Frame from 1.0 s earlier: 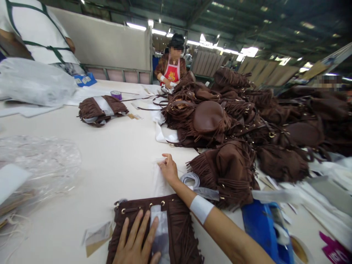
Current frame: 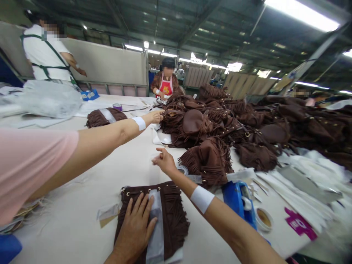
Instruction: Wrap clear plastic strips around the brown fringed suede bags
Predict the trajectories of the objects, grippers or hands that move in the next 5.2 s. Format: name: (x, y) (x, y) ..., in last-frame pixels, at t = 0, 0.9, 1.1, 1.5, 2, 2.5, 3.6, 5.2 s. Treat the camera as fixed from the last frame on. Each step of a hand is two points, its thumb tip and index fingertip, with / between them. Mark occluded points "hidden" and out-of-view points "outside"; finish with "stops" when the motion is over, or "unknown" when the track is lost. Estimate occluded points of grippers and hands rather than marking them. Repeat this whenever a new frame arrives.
clear plastic strip: (156, 224) (156, 224) (156, 224) (156, 224) (153, 210) (153, 216) (153, 220) (159, 231)
left hand: (154, 218)/(154, 198) (149, 220)/(152, 203) (149, 220)/(152, 202) (146, 219)/(149, 199) (146, 220)/(153, 204) (145, 223)/(153, 209) (147, 223)/(153, 211) (151, 249)/(157, 237)
right hand: (154, 161)/(156, 151) (157, 222)/(153, 206) (154, 223)/(150, 208) (154, 225)/(149, 214) (158, 226)/(151, 215) (158, 228)/(150, 216) (152, 255)/(146, 237) (146, 212)/(145, 192)

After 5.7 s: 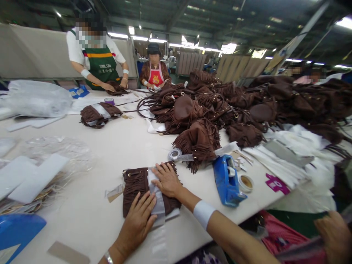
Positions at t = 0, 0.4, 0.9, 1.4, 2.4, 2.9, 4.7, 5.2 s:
long clear plastic strip: (158, 238) (158, 238) (158, 238) (158, 238) (158, 238) (158, 238) (150, 156) (150, 155)
clear plastic strip: (157, 197) (157, 197) (157, 197) (157, 197) (153, 186) (153, 190) (153, 174) (153, 174)
left hand: (152, 215)/(157, 200) (155, 212)/(159, 198) (155, 217)/(158, 199) (154, 212)/(157, 197) (155, 206)/(158, 187) (145, 183)/(149, 175) unknown
right hand: (153, 182)/(152, 170) (155, 187)/(154, 171) (163, 220)/(158, 201) (154, 187)/(149, 179) (156, 168)/(155, 160) (154, 172)/(153, 173) (149, 146)/(148, 143) (145, 144)/(147, 142)

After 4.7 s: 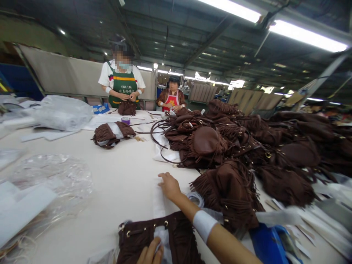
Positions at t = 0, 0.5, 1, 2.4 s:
long clear plastic strip: (159, 199) (159, 197) (159, 199) (163, 249)
right hand: (161, 185)/(159, 179) (156, 180)/(158, 176) (154, 181)/(156, 178) outside

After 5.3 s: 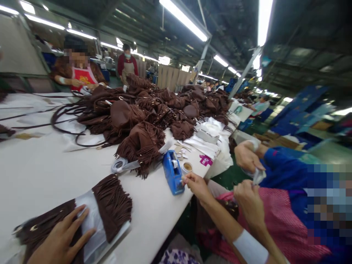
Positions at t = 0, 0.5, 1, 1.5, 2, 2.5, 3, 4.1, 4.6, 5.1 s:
brown fringed suede bag: (80, 224) (80, 224) (80, 224) (80, 224) (80, 224) (80, 224) (80, 224) (96, 227) (80, 228) (28, 240)
long clear plastic strip: hidden hidden (92, 225) (85, 225) (86, 220) (89, 225) (88, 227) (93, 228) (73, 234) (9, 250)
white foam sheet: (114, 241) (114, 241) (114, 241) (114, 241) (114, 241) (114, 241) (114, 241) (120, 249) outside (77, 262)
small piece of clear tape: (181, 180) (183, 186) (97, 237) (90, 237) hidden hidden hidden hidden hidden hidden
right hand: (183, 178)/(185, 182) (184, 187)/(187, 193) (103, 235)/(104, 231) (90, 243)/(93, 239) unknown

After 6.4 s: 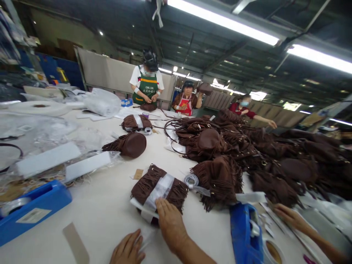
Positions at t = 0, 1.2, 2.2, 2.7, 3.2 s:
brown fringed suede bag: (159, 192) (181, 187) (174, 259) (179, 234) (180, 232)
long clear plastic strip: (159, 193) (190, 190) outside outside outside
clear plastic strip: hidden hidden hidden (131, 177) (135, 191)
white foam sheet: (146, 210) (181, 182) (168, 244) outside outside
right hand: (164, 212)/(156, 200) (206, 191)/(192, 178) outside outside outside

